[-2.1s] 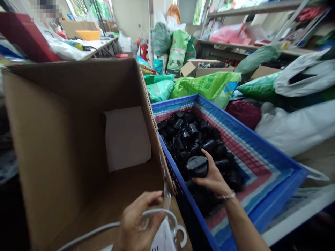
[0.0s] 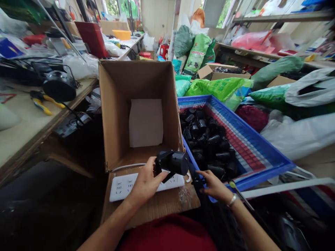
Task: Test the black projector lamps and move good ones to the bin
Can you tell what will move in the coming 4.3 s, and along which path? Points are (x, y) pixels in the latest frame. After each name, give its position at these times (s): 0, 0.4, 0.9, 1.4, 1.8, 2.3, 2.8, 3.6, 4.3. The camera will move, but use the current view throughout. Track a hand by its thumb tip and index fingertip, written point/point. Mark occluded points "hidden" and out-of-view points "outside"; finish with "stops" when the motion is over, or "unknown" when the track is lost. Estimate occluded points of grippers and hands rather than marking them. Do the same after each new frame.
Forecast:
black projector lamp: (174, 162) (169, 149) (147, 139) (145, 145) (146, 148) (149, 151) (156, 152) (171, 168) (232, 197)
left hand: (165, 171)/(163, 162) (155, 161)/(148, 153) (133, 158)/(126, 152) (131, 157)/(126, 149) (130, 158)/(127, 149) (131, 161)/(127, 152) (142, 166)/(141, 159) (177, 183)/(180, 178) (232, 212)/(223, 187)
right hand: (204, 187)/(198, 171) (202, 169)/(201, 168) (173, 173)/(172, 171) (176, 181)/(170, 180) (176, 182)/(171, 178) (170, 179)/(168, 179) (175, 172)/(177, 170) (183, 184)/(183, 163) (246, 204)/(243, 194)

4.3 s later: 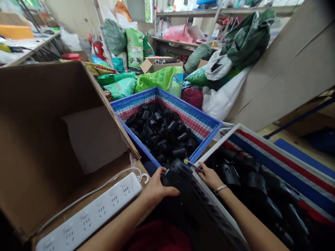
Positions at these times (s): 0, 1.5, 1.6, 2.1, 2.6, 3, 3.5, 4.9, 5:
black projector lamp: (178, 178) (195, 176) (192, 173) (179, 175) (180, 170) (177, 172) (179, 172) (192, 176) (194, 177)
small yellow-tipped mallet: (192, 165) (218, 163) (213, 162) (193, 162) (194, 160) (197, 161) (194, 163) (211, 162) (216, 161)
left hand: (178, 193)/(171, 173) (199, 183)/(191, 177) (193, 181)/(190, 179) (169, 177)/(187, 180) (187, 187)/(173, 165) (182, 187)/(168, 167) (181, 185)/(167, 164) (195, 182)/(191, 181) (196, 182)/(191, 181)
right hand: (199, 172)/(196, 164) (225, 174)/(221, 169) (218, 172)/(215, 166) (201, 169)/(200, 167) (203, 168)/(204, 165) (204, 174)/(203, 173) (206, 194)/(207, 162) (222, 177)/(217, 168) (227, 178)/(221, 165)

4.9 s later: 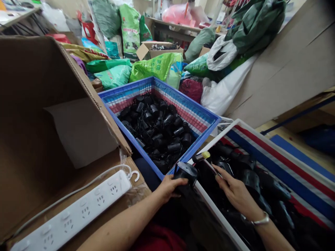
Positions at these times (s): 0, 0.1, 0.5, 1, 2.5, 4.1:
left hand: (188, 181)/(184, 179) (189, 182)/(184, 179) (190, 183)/(186, 180) (189, 187)/(185, 182) (175, 189)/(176, 169) (188, 191)/(187, 167)
right hand: (217, 177)/(212, 167) (222, 179)/(217, 164) (223, 178)/(214, 164) (216, 176)/(214, 165) (201, 170)/(193, 170) unknown

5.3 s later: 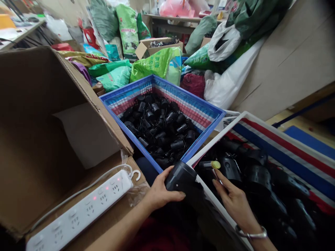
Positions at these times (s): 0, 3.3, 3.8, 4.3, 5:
small yellow-tipped mallet: (214, 171) (194, 163) stops
black projector lamp: hidden hidden hidden (122, 107) (90, 205)
right hand: (214, 182)/(213, 169) (178, 142)/(179, 135) (134, 130)/(135, 129) (118, 94)/(120, 92) (82, 227)/(105, 168)

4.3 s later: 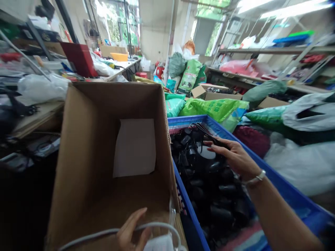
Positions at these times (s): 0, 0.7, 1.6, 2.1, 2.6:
black projector lamp: (205, 158) outside outside (110, 231) (105, 236)

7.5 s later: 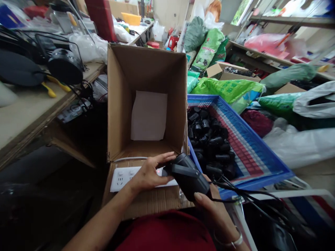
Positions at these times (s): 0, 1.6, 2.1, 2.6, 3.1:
black projector lamp: hidden (215, 170) (214, 163) (232, 152) (197, 170)
left hand: (175, 181)/(176, 155) (174, 164)/(173, 159) (173, 163)/(173, 158) (192, 147)/(197, 150) (181, 164)/(178, 144)
right hand: (195, 192)/(194, 174) (219, 162)/(219, 162) (217, 159)/(219, 162) (296, 160)/(290, 141) (225, 184)/(210, 158)

